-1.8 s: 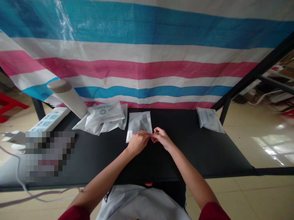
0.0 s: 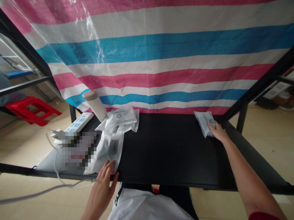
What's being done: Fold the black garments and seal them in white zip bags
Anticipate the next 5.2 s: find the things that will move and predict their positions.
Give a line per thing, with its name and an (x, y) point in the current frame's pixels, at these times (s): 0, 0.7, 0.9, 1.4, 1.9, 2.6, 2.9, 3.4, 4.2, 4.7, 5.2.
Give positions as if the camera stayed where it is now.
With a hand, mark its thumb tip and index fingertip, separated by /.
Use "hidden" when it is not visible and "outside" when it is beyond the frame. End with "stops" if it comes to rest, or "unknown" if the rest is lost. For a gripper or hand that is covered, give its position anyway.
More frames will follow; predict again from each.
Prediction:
white zip bag with printed logo: (205, 123) (159, 142) (159, 144) (158, 147) (155, 148) (160, 136) (162, 136) (162, 136) (162, 135) stops
black garment: hidden hidden hidden hidden hidden hidden hidden (184, 125) (171, 128) (165, 131) (161, 129)
left hand: (117, 174)/(117, 170) (152, 124)/(151, 124) (152, 125)/(152, 129) (154, 127)/(155, 131) (153, 126)/(154, 130) (156, 126)/(155, 121) (160, 130)/(159, 124) (166, 139)/(164, 129) (160, 138)/(159, 131) (163, 144)/(153, 122) (158, 137)/(150, 121)
right hand: (208, 124)/(211, 120) (158, 130)/(158, 127) (158, 133)/(159, 133) (158, 131)/(163, 137) (172, 150)/(171, 151) (161, 132)/(163, 135) (163, 132)/(163, 132) (185, 120)/(184, 121) (172, 124)/(174, 126) (170, 124)/(170, 130) (173, 122)/(171, 127)

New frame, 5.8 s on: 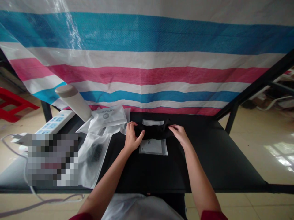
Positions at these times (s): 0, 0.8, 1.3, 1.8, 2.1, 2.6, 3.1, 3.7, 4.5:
black garment: (153, 131) (156, 130) (156, 128) (156, 128) (157, 139) (157, 141) (154, 143) (154, 146) (155, 143)
left hand: (142, 131)/(138, 126) (138, 127)/(139, 126) (142, 131)/(138, 125) (140, 134)/(140, 125) (139, 128)/(142, 130) (149, 141)/(149, 132) (124, 138)/(119, 134) (154, 138)/(151, 128) (154, 138)/(146, 124)
right hand: (169, 127)/(167, 128) (172, 126)/(172, 129) (172, 128)/(170, 126) (174, 127)/(171, 123) (180, 120)/(172, 124) (167, 129)/(166, 128) (169, 133)/(172, 130) (167, 132)/(171, 130) (168, 129)/(171, 128)

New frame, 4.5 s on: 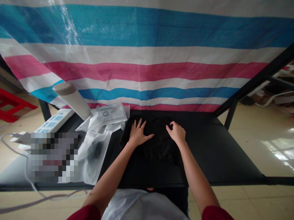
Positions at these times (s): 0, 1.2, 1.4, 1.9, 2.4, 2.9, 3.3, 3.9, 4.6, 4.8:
right hand: (168, 126)/(171, 125) (177, 121)/(177, 116) (176, 124)/(176, 120) (206, 132)/(211, 128) unknown

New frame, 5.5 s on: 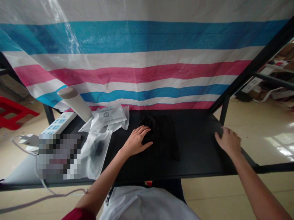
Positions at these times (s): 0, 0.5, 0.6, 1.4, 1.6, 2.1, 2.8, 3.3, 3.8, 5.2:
white zip bag with printed logo: hidden hidden hidden (155, 159) (155, 159) (155, 159) (149, 140) (152, 136) stops
black garment: (157, 137) (153, 153) (153, 153) (154, 140) (154, 136) (155, 143) (149, 139) (150, 141) (151, 138) (149, 129)
left hand: (152, 143)/(152, 130) (133, 184)/(141, 170) (132, 176)/(138, 172) (138, 139)/(136, 135) (138, 137)/(137, 136) (139, 152)/(143, 143) (149, 155)/(151, 151) (142, 159)/(153, 146) (149, 153)/(155, 143) (147, 126)/(144, 124)
right hand: (215, 132)/(220, 128) (177, 185)/(169, 168) (178, 180)/(173, 174) (168, 138)/(171, 127) (168, 134)/(168, 130) (179, 138)/(175, 140) (159, 133)/(154, 129) (154, 134)/(151, 132) (154, 136)/(150, 135) (151, 139)/(146, 134)

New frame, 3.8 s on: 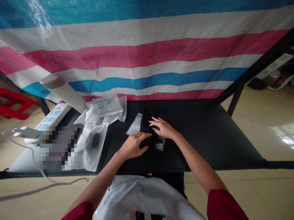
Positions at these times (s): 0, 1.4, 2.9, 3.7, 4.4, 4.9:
white zip bag with printed logo: (147, 132) (147, 132) (147, 132) (148, 137) (135, 124) (140, 119)
black garment: (150, 131) (147, 121) (153, 120) (160, 125) (167, 123) (154, 131)
left hand: (147, 147)/(153, 137) (145, 119)/(142, 116) (151, 126)/(146, 116) (146, 139)/(142, 130) (146, 134)/(148, 132) (146, 124)/(149, 123)
right hand: (153, 129)/(148, 128) (149, 132)/(143, 127) (154, 126)/(156, 118) (159, 128)/(158, 123) (167, 122)/(165, 118) (155, 138)/(152, 134)

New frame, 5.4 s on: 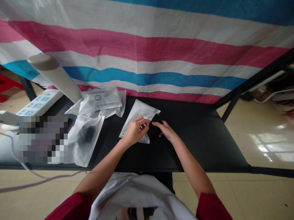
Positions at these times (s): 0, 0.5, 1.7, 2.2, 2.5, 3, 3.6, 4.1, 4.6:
white zip bag with printed logo: (139, 120) (142, 121) (153, 122) (140, 114) (144, 116) (141, 117) (150, 144) (135, 130) (121, 123)
left hand: (149, 125)/(152, 123) (153, 129)/(156, 129) (152, 123)/(149, 118) (140, 112)/(135, 109) (154, 130)/(151, 119) (151, 128)/(153, 131) (162, 165)/(166, 168) (132, 154)/(132, 150) (88, 140)/(78, 131)
right hand: (152, 123)/(152, 125) (149, 127)/(148, 128) (155, 124)/(150, 123) (155, 122)/(155, 121) (154, 124)/(158, 125) (151, 126)/(156, 123) (159, 120)/(164, 120) (140, 125)/(139, 127) unknown

